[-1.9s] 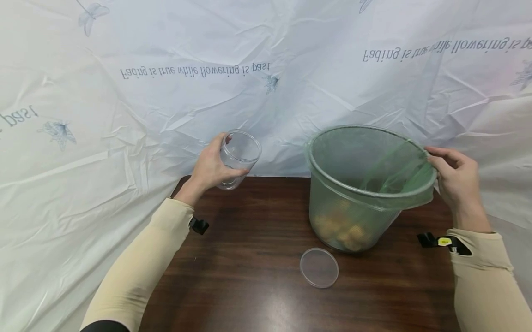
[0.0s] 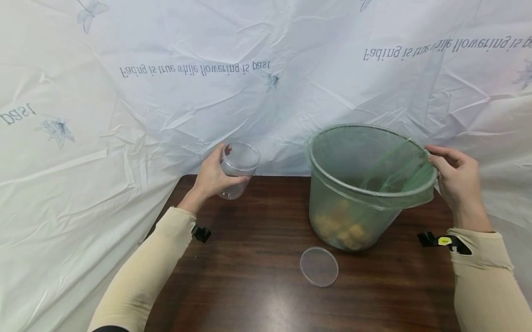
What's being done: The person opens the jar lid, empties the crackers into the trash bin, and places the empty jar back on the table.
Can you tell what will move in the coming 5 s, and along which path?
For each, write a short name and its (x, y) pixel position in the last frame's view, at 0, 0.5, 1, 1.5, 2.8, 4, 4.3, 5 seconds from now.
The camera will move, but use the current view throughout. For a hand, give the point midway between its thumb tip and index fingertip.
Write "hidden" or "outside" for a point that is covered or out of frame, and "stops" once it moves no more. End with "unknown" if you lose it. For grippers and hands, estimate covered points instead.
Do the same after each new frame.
clear plastic jar: (238, 170) (238, 174) (235, 176) (235, 178) (235, 184) (236, 188) (236, 190) (237, 193)
left hand: (240, 162) (240, 168) (237, 169) (237, 171) (236, 176) (236, 180) (237, 182) (237, 184)

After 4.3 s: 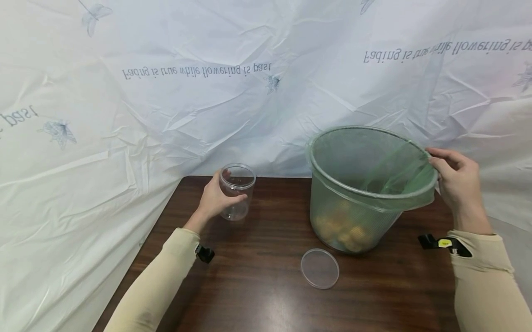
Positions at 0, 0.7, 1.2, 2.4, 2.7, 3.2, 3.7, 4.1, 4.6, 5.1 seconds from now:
clear plastic jar: (237, 191) (237, 194) (237, 195) (238, 199) (238, 201) (238, 202) (239, 205) stops
left hand: (237, 183) (238, 185) (239, 188) (238, 190) (237, 191) (238, 193) (238, 194) (238, 196) stops

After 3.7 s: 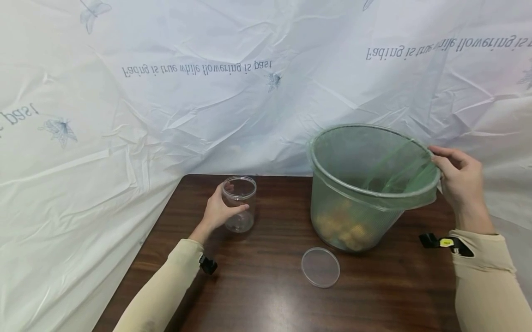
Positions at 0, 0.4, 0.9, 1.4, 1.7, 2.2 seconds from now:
left hand: (239, 193) (239, 195) (239, 196) (238, 198) (237, 201) (235, 205)

